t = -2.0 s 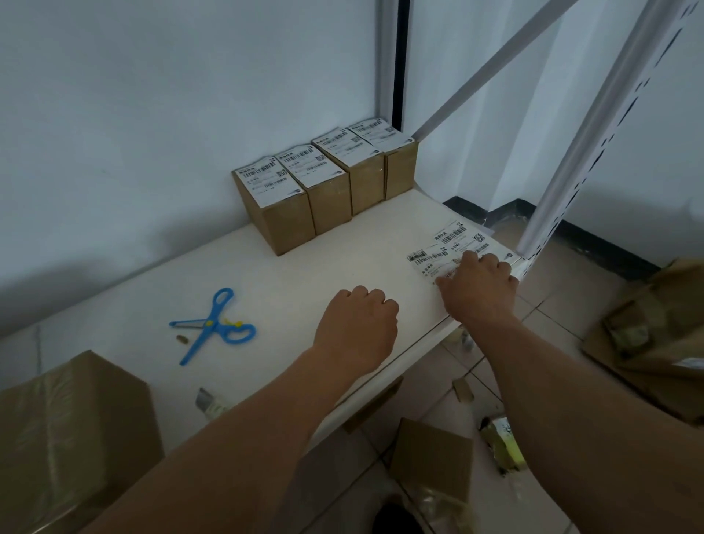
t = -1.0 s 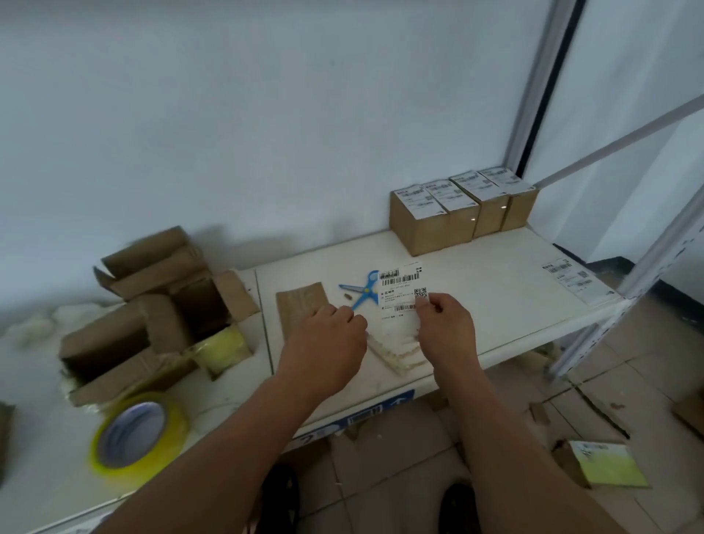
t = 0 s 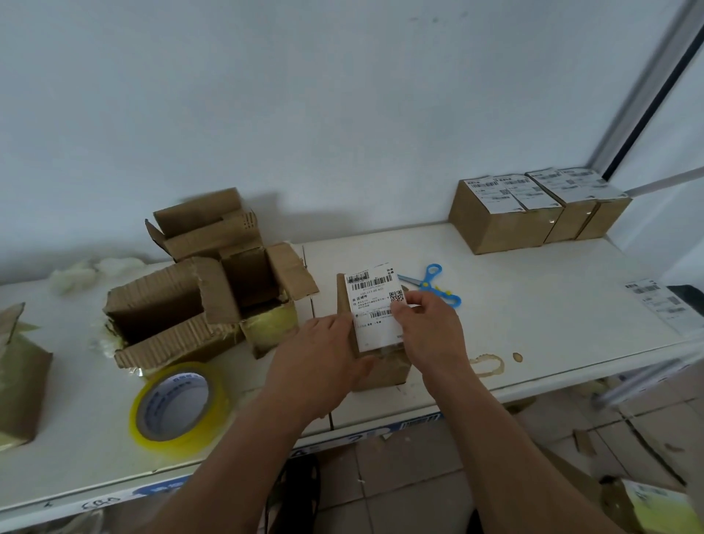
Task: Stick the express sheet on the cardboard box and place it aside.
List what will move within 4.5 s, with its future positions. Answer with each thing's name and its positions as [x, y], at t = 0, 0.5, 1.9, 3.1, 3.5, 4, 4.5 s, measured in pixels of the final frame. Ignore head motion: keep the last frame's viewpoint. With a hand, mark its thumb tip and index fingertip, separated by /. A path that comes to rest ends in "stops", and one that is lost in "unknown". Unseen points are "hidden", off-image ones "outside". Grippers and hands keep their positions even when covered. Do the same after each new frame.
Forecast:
left hand: [378, 343]/[357, 301] [380, 344]/[361, 293] [374, 329]/[357, 312] [380, 337]/[354, 315] [369, 334]/[349, 329] [376, 334]/[367, 331] [377, 333]/[367, 328]
right hand: [396, 296]/[399, 293] [394, 300]/[400, 299] [391, 299]/[408, 284] [351, 276]/[362, 264] [380, 302]/[384, 306] [371, 285]/[388, 294] [383, 292]/[389, 306]

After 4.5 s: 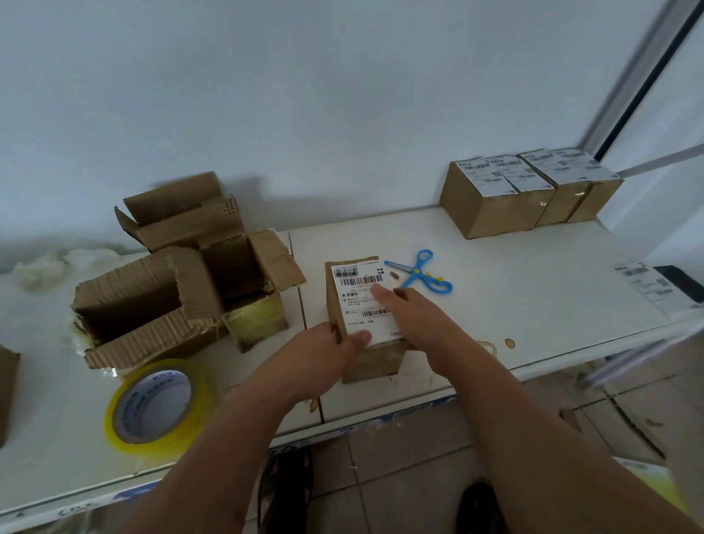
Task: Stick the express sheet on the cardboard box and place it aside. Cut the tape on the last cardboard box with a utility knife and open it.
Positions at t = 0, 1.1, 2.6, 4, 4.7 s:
white shipping label: [365, 301] [423, 254] [448, 182] stops
sealed brown cardboard box: [366, 320] [416, 275] [442, 204] stops
left hand: [367, 325]/[357, 319] [410, 301]/[395, 281] [385, 237]/[373, 229] outside outside
right hand: [373, 281]/[380, 295] [442, 263]/[436, 285] [418, 233]/[421, 236] [50, 297]/[63, 301] outside

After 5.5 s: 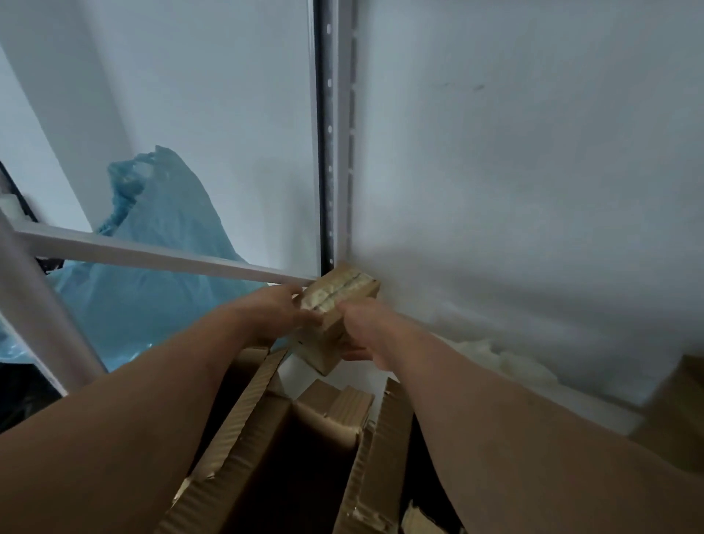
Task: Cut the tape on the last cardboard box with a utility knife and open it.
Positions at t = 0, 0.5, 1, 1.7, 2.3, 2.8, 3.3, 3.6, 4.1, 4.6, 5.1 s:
taped cardboard box with a small side hole: [333, 314] [365, 296] [673, 354] hidden hidden hidden hidden hidden hidden hidden hidden
left hand: [325, 315]/[312, 302] [357, 319]/[346, 279] [684, 410]/[613, 314] unknown
right hand: [340, 310]/[335, 319] [367, 305]/[362, 306] [699, 363]/[664, 349] unknown

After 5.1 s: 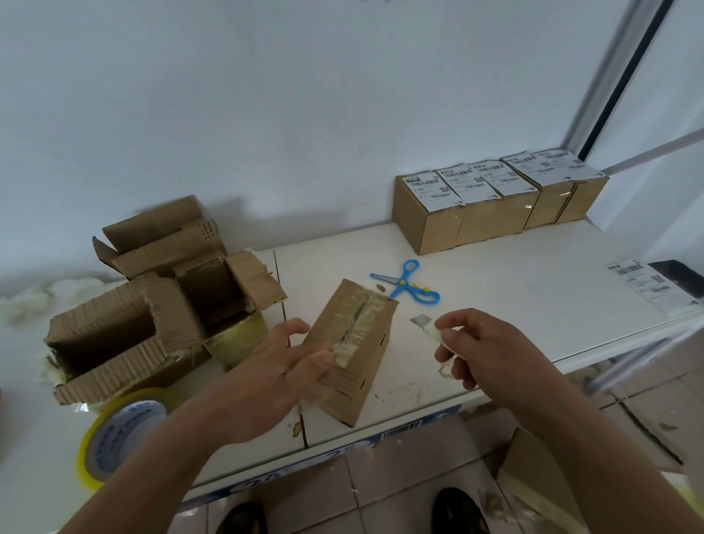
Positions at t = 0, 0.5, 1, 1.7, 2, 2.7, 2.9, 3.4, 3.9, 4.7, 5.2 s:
taped cardboard box with a small side hole: [349, 348] [351, 335] [355, 324] [350, 345] [345, 348] [345, 348] [346, 348] [345, 348] [340, 355] [341, 352] [345, 350]
cream utility knife: [440, 335] [457, 324] [456, 339] [444, 333] [443, 338] [429, 342] [428, 348] [442, 351] [349, 314] [338, 322] [403, 328]
left hand: [332, 350]/[348, 355] [374, 379]/[341, 332] [401, 350]/[362, 339] [386, 374]/[365, 348] [394, 371]/[378, 332] [396, 368]/[376, 330] [395, 369]/[377, 329] [390, 368]/[369, 314] [334, 351]/[299, 316] [328, 350]/[293, 348] [332, 342]/[296, 351]
right hand: [444, 327]/[432, 325] [424, 322]/[436, 314] [427, 320]/[431, 328] [422, 316]/[418, 318] [430, 330]/[416, 323] [422, 331]/[412, 334] [422, 340]/[411, 342] [430, 344]/[419, 352] [337, 311]/[325, 314] [329, 320]/[320, 326] [391, 328]/[384, 332]

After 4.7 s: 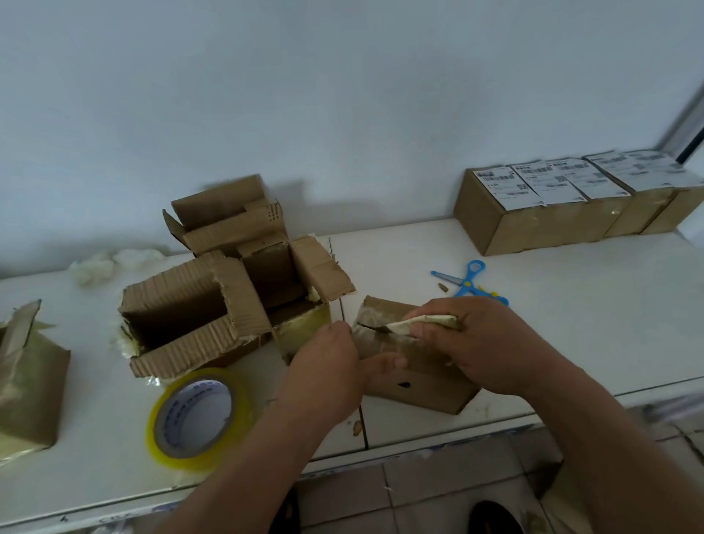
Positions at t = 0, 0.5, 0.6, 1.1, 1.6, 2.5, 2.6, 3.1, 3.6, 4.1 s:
taped cardboard box with a small side hole: [414, 355] [419, 352] [421, 352] [425, 342] [427, 334] [386, 339] [382, 339] [374, 356] [311, 375] [294, 374]
cream utility knife: [420, 324] [495, 338] [517, 342] [563, 327] [536, 351] [521, 357] stops
left hand: [402, 351]/[360, 344] [407, 343]/[364, 348] [408, 342]/[366, 347] [406, 325]/[367, 278] [475, 381]/[457, 325] [405, 381]/[419, 330] [395, 382]/[407, 330] [386, 364]/[375, 359] [296, 332]/[312, 368] [268, 336]/[242, 376]
right hand: [411, 321]/[399, 325] [482, 337]/[472, 340] [502, 339]/[493, 345] [562, 324]/[561, 318] [543, 348]/[544, 344] [414, 329]/[402, 314] [414, 331]/[400, 317] [404, 348]/[389, 328] [339, 334]/[324, 338] [321, 339]/[308, 342]

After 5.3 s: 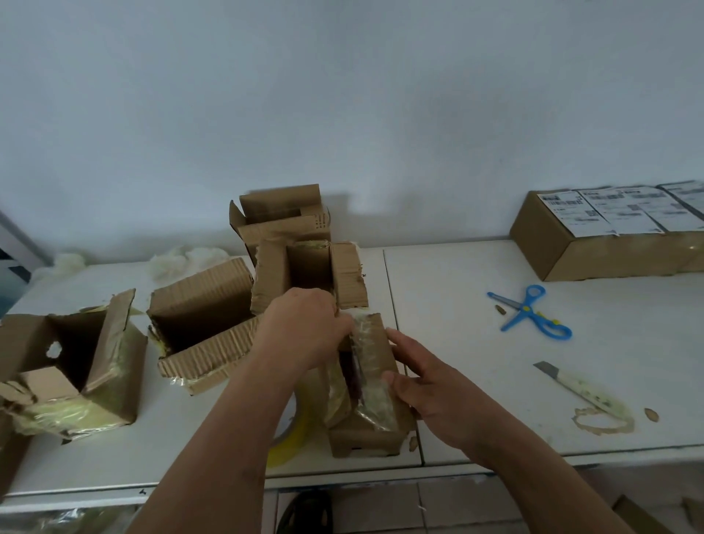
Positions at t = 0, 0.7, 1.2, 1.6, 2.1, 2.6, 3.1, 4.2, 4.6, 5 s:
taped cardboard box with a small side hole: [366, 383] [358, 386] [362, 389] [362, 390] [354, 381] [360, 388] [351, 389] [344, 385] [344, 378] [345, 384]
left hand: [344, 310]/[333, 324] [325, 308]/[316, 299] [338, 318]/[329, 303] [337, 325]/[332, 310] [333, 326]/[313, 304] [342, 303]/[325, 309] [324, 299]/[316, 295] [391, 358]/[375, 338] [401, 444]/[387, 374] [341, 350]/[331, 317]
right hand: [386, 366]/[370, 331] [346, 353]/[384, 326] [378, 337]/[389, 337] [367, 305]/[376, 316] [386, 310]/[382, 317] [399, 335]/[392, 364] [396, 352]/[383, 345] [397, 345]/[387, 355] [415, 350]/[406, 361] [412, 306]/[407, 315]

